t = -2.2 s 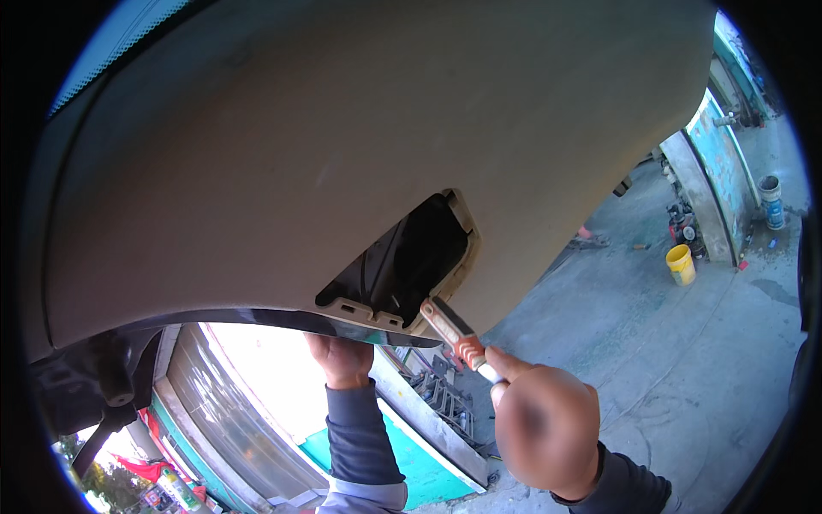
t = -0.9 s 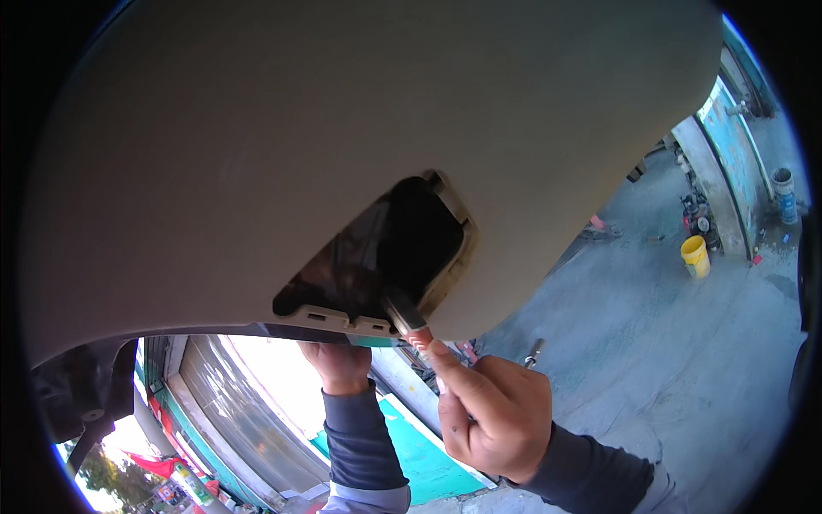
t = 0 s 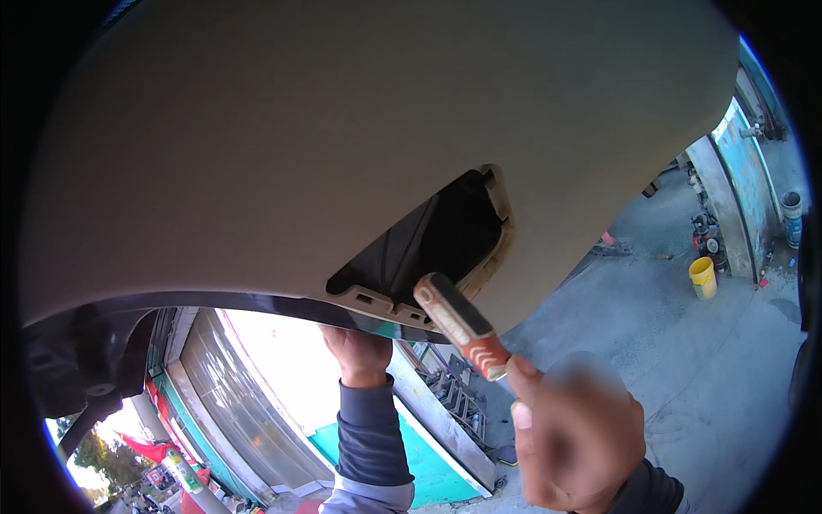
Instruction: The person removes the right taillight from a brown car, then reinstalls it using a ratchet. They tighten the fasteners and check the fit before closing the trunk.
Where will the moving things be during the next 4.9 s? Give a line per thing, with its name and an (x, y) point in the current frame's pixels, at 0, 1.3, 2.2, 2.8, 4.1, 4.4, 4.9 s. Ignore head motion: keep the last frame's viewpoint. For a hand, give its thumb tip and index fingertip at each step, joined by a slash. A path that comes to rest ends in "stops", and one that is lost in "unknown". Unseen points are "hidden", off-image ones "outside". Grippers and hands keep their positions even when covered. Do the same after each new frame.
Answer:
socket driver with orange and black handle: (496, 366) (496, 352) (470, 352) (535, 353) (546, 318) (537, 334) (490, 320)
brown car tailgate: (385, 154) (376, 163) (378, 152) (373, 153) (381, 145) (371, 140) (371, 156)
left hand: (311, 304)/(338, 274) (315, 312)/(333, 271) (319, 310)/(336, 272) (317, 309)/(323, 275) (310, 304)/(326, 278) (298, 312)/(327, 272) (274, 266)/(333, 224)
right hand: (535, 409)/(522, 370) (516, 380)/(499, 350) (510, 395)/(485, 357) (559, 391)/(557, 371) (567, 354)/(574, 352) (553, 364)/(552, 329) (506, 379)/(517, 312)

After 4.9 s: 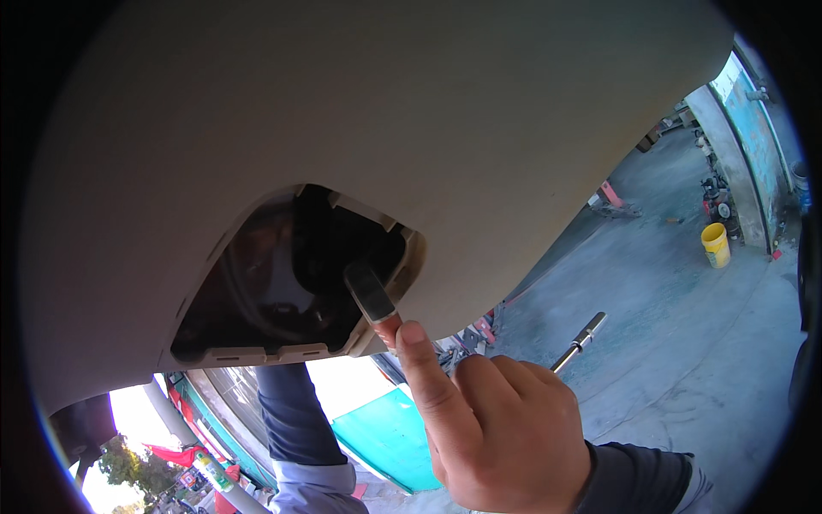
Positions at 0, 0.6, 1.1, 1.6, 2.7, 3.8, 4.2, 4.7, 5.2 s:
socket driver with orange and black handle: (392, 334) (409, 347) (372, 376) (424, 435) (397, 408) (390, 382) (380, 428) (278, 396) (374, 337)
brown car tailgate: (295, 148) (295, 147) (299, 149) (321, 143) (327, 137) (329, 132) (325, 128) (320, 128) (318, 124)
left hand: (214, 276)/(265, 226) (254, 281)/(298, 231) (265, 320)/(299, 278) (264, 327)/(291, 281) (277, 321)/(300, 288) (290, 309)/(301, 285) (278, 313)/(300, 273) (277, 312)/(299, 271) (277, 310)/(297, 279)
right hand: (428, 401)/(413, 329) (466, 396)/(430, 332) (430, 439)/(386, 381) (478, 473)/(438, 436) (443, 439)/(400, 406) (447, 419)/(401, 381) (460, 481)/(416, 468) (388, 479)/(335, 436) (429, 415)/(405, 361)

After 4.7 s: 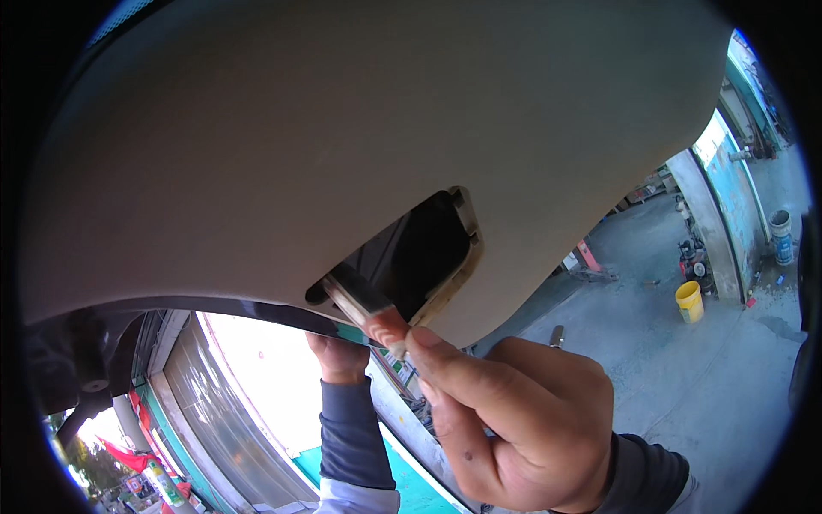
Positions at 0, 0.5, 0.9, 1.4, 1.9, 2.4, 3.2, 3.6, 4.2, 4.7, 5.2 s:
socket driver with orange and black handle: (394, 338) (474, 296) (509, 322) (510, 342) (492, 282) (473, 246) (646, 326) hidden hidden hidden hidden
red and clear taillight assembly: hidden hidden hidden hidden hidden hidden (433, 267) (502, 454) (497, 443) (491, 437) (486, 438)
brown car tailgate: (372, 161) (370, 158) (372, 153) (387, 134) (427, 88) (468, 47) hidden (483, 303) (497, 285) (494, 286) (487, 292)
left hand: (302, 316)/(328, 282) (301, 315)/(325, 290) (301, 315)/(319, 289) (306, 306)/(326, 274) (310, 288)/(334, 258) (317, 278)/(345, 242) (396, 355)/(432, 310) (462, 493)/(494, 429) (461, 502)/(499, 439) (460, 501)/(496, 433) (464, 504)/(493, 435)
right hand: (472, 408)/(456, 356) (501, 355)/(496, 308) (529, 364)/(524, 330) (522, 354)/(519, 310) (509, 299)/(496, 275) (496, 288)/(497, 262) (638, 341)/(656, 311) (713, 510)/(753, 457) unknown

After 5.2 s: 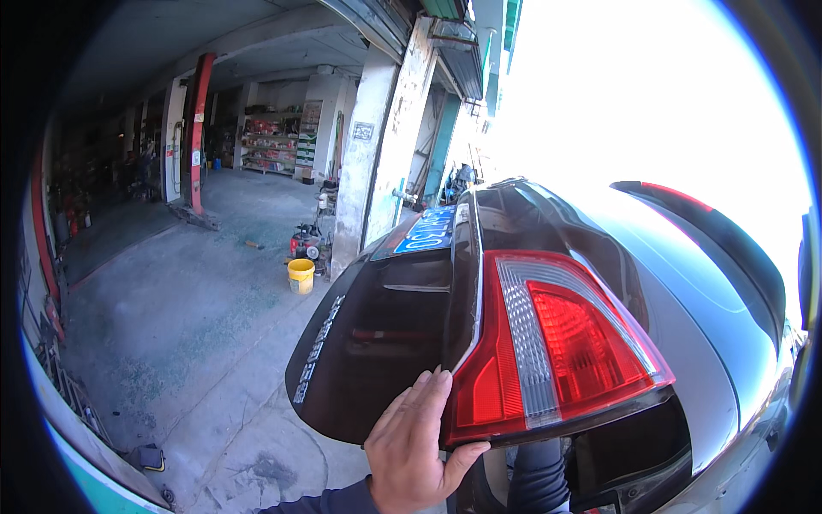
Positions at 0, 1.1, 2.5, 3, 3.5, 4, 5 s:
socket driver with orange and black handle: hidden hidden (487, 396) (507, 404) hidden hidden hidden
red and clear taillight assembly: (555, 344) (557, 344) (556, 146) (559, 308) (519, 434) (508, 481) (520, 478)
brown car tailgate: (539, 231) (545, 230) (628, 229) (651, 265) (547, 328) (535, 345) (527, 340)
left hand: (491, 445)/(441, 377) (489, 442)/(439, 374) (484, 235)/(442, 193) (471, 415)/(421, 328) outside/(441, 460) outside/(437, 475) (383, 476)/(440, 481)
right hand: (558, 370)/(530, 350) (566, 369)/(538, 346) (496, 409)/(489, 396) (511, 406)/(498, 393) (492, 472)/(483, 451) (485, 489)/(479, 478) outside

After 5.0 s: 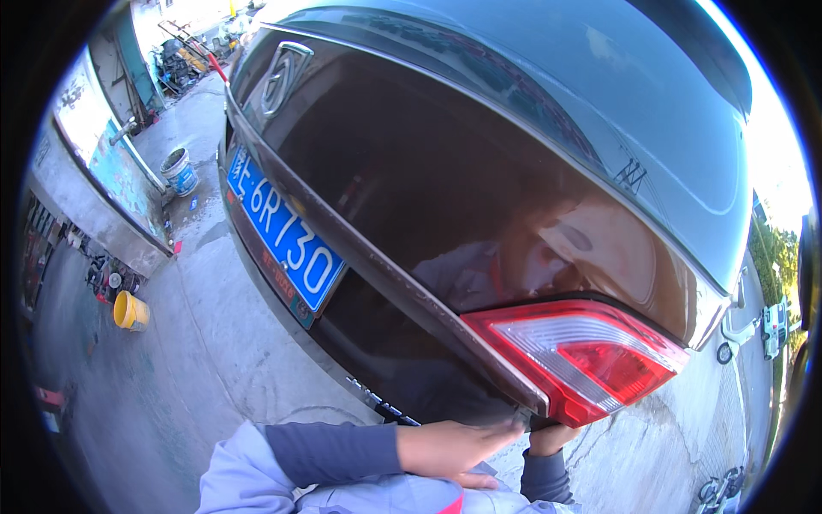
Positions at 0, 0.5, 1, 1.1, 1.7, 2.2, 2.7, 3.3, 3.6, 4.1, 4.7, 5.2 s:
socket driver with orange and black handle: hidden hidden (629, 466) (651, 465) (694, 392) (692, 378) (704, 373) (705, 368) (706, 365) (671, 421) (575, 438) (587, 417)
red and clear taillight assembly: (584, 357) (567, 349) (568, 360) (573, 358) (592, 385) (592, 385) (586, 382) (586, 375) (587, 374) (590, 376) (562, 337) (572, 340)
brown car tailgate: (424, 167) (414, 175) (438, 206) (444, 206) (447, 205) (452, 217) (467, 229) (497, 211) (511, 207) (535, 207) (485, 192) (487, 239)
left hand: (487, 482)/(520, 426) (463, 391)/(476, 346) (437, 415)/(464, 370) (438, 409)/(464, 362) (472, 439)/(513, 374) (467, 437)/(497, 389) (501, 373)/(505, 333) (531, 341)/(502, 326) (538, 330)/(508, 322) (512, 352)/(517, 320) (425, 442)/(442, 436) (487, 374)/(500, 395)
right hand: (581, 403)/(577, 383) (557, 425)/(565, 417) (648, 461)/(646, 447) (673, 460)/(671, 441) (688, 396)/(677, 393) (693, 387)/(678, 384) (697, 382)/(679, 379) (694, 370)/(668, 384) (696, 365)/(669, 376) (658, 418)/(640, 420) (555, 431)/(556, 422) (566, 407)/(544, 414)

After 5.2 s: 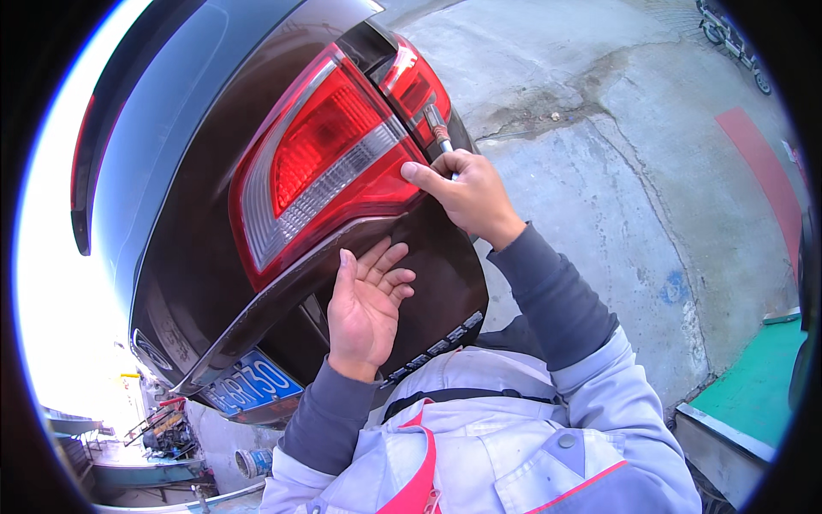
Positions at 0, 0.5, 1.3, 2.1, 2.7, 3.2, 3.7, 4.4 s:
socket driver with orange and black handle: (444, 143) (438, 141) (441, 136) (434, 135) (429, 139) (429, 139) (425, 140) (435, 137)
red and clear taillight assembly: (324, 167) (321, 163) (324, 154) (326, 156) (330, 157) (333, 152) (340, 144) (323, 150)
brown car tailgate: (186, 251) (186, 254) (203, 267) (215, 256) (230, 226) (237, 202) (279, 174) (211, 225)
left hand: (335, 255)/(389, 242) (330, 254)/(381, 244) (383, 247)/(397, 238) (414, 238)/(357, 204) (391, 221)/(381, 204) (387, 223)/(389, 211) (396, 230)/(401, 207) (421, 222)/(419, 218)
right hand: (406, 172)/(439, 194) (398, 174)/(432, 192) (416, 154)/(448, 179) (406, 168)/(442, 180) (396, 179)/(434, 181) (396, 175)/(435, 180) (391, 180)/(429, 181) (403, 178)/(441, 177)

